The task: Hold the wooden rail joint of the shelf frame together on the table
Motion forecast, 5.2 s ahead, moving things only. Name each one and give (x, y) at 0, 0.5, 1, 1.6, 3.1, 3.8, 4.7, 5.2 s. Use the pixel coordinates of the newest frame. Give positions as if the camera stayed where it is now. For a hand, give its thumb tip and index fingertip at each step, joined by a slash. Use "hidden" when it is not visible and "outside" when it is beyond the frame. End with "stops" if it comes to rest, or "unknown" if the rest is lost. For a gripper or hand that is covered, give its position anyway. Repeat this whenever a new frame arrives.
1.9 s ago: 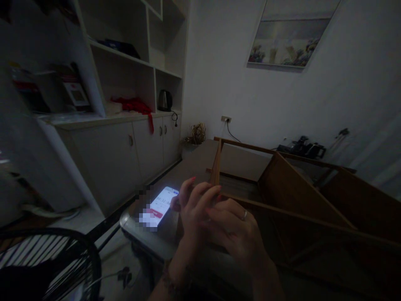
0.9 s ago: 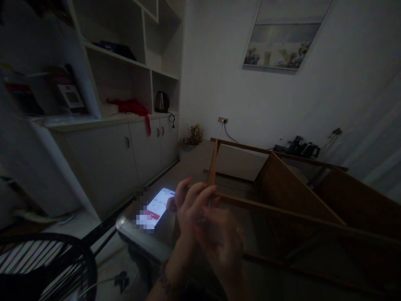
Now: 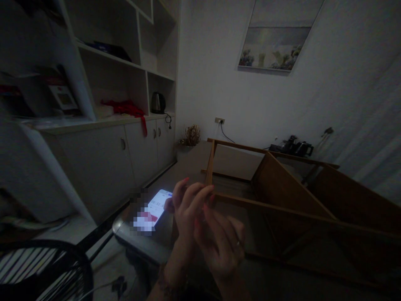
right hand: (199, 220)/(203, 214) (206, 217)/(203, 234) (205, 214)/(205, 225) (207, 216)/(209, 221) (203, 216)/(198, 198) (199, 222)/(195, 217) (214, 222)/(205, 216) (207, 216)/(196, 214)

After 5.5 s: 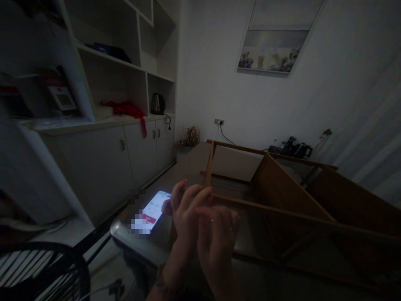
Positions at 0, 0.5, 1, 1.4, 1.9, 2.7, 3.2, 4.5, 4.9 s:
right hand: (201, 218)/(197, 215) (206, 217)/(201, 212) (199, 223)/(197, 229) (212, 226)/(205, 217) (205, 218)/(196, 226) (201, 224)/(194, 224) (203, 225)/(206, 211) (206, 216)/(199, 228) (197, 222)/(195, 220)

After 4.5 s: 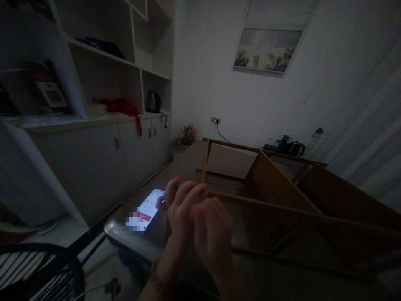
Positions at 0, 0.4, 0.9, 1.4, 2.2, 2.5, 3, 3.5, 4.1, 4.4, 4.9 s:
right hand: (199, 210)/(192, 223) (190, 217)/(189, 215) (195, 220)/(190, 212) (194, 222)/(190, 226) (196, 214)/(191, 220) (194, 218)/(189, 224) (193, 216)/(188, 223) (191, 216)/(188, 224) (192, 217)/(197, 214) (193, 223)/(192, 218) (190, 222)/(191, 223)

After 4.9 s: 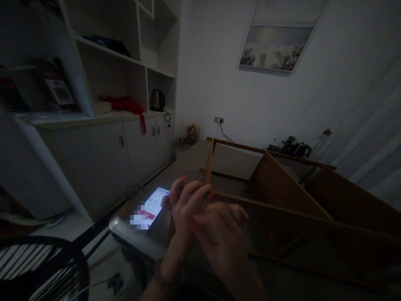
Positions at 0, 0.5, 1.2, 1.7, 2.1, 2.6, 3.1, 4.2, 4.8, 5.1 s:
right hand: (195, 224)/(196, 224) (205, 211)/(197, 204) (207, 228)/(200, 216) (202, 228)/(187, 216) (193, 225)/(194, 225) (211, 216)/(202, 203) (210, 222)/(209, 227) (201, 211)/(199, 206) (207, 220)/(195, 213) (214, 218)/(210, 216)

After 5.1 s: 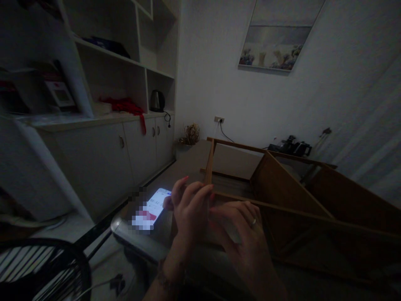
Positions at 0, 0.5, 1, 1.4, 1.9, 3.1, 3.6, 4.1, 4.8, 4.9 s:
right hand: (216, 219)/(212, 217) (205, 221)/(210, 231) (200, 221)/(208, 212) (196, 214)/(195, 214) (210, 217)/(203, 204) (210, 215)/(197, 204) (211, 222)/(203, 203) (206, 228)/(192, 214) (216, 226)/(200, 216) (212, 222)/(201, 219)

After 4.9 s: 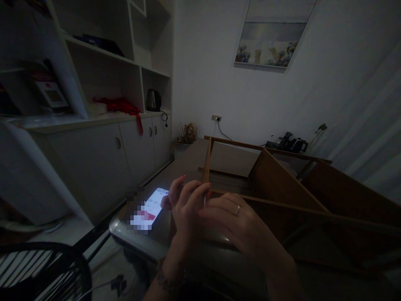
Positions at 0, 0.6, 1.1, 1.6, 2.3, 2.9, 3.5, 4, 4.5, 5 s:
right hand: (209, 219)/(199, 216) (199, 215)/(195, 221) (192, 216)/(200, 218) (199, 216)/(204, 212) (199, 216)/(203, 210) (202, 215)/(204, 208) (206, 212)/(203, 229) (204, 212)/(201, 226) (205, 213)/(209, 216) (206, 218)/(206, 211)

